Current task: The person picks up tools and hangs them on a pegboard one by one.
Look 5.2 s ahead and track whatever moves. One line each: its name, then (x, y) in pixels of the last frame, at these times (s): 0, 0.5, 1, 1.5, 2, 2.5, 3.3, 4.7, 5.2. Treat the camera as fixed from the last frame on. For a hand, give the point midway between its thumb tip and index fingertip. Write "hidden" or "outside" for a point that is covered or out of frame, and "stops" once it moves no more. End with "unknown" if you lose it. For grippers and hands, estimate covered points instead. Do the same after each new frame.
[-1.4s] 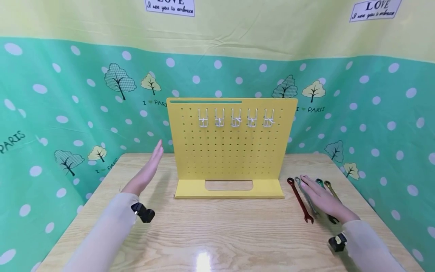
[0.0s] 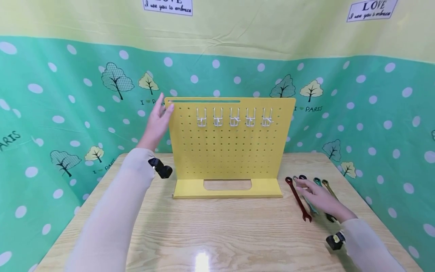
red wrench: (298, 199) (298, 199) (298, 199) (298, 199) (298, 199) (297, 198) (299, 199) (295, 186) (273, 178)
right hand: (295, 184) (295, 189) (295, 194) (294, 194) (293, 195) (295, 197) (293, 196) (290, 183) (268, 174)

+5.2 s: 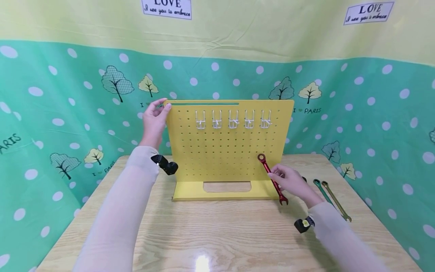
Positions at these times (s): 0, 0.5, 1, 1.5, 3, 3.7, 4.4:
red wrench: (273, 179) (246, 171) (224, 157) (209, 149) (202, 143) stops
right hand: (267, 175) (240, 169) (218, 156) (204, 145) (200, 144) (208, 149) (238, 164)

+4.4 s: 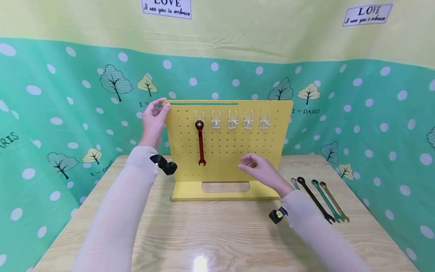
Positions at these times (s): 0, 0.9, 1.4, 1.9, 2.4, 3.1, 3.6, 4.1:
silver wrench: (303, 197) (303, 197) (303, 197) (303, 197) (302, 196) (305, 197) (304, 196) (301, 188)
right hand: (238, 164) (287, 186) (301, 193) (302, 197) (301, 198) (301, 197) (303, 194) (298, 188)

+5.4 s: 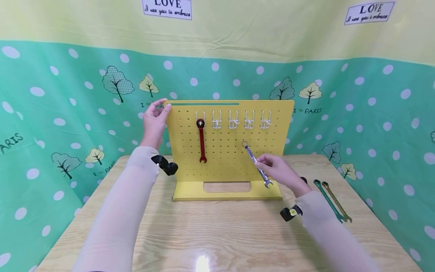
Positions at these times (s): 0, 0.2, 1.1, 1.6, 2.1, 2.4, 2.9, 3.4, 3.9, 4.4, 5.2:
silver wrench: (257, 164) (249, 161) (225, 149) (220, 146) (219, 143) stops
right hand: (254, 166) (245, 162) (222, 150) (216, 149) (216, 146) (219, 145) (224, 149) (236, 154) (255, 164) (281, 176) (314, 191)

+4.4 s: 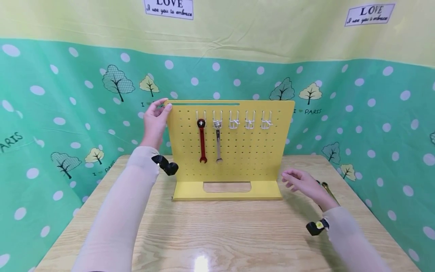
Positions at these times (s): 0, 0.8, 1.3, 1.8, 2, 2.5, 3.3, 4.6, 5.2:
black wrench: (317, 201) (317, 201) (317, 201) (317, 201) (317, 201) (317, 200) (318, 197) (309, 190) (287, 179)
right hand: (281, 176) (314, 192) (315, 193) (313, 195) (312, 196) (312, 196) (314, 195) (304, 185) (282, 175)

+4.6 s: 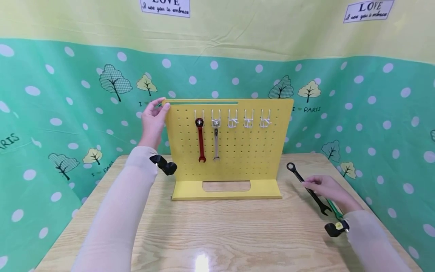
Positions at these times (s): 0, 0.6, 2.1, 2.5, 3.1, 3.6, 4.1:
black wrench: (309, 189) (286, 178) (246, 150) (242, 150) (235, 143) stops
right hand: (303, 184) (281, 174) (242, 146) (238, 146) (232, 141) (232, 141) (237, 143)

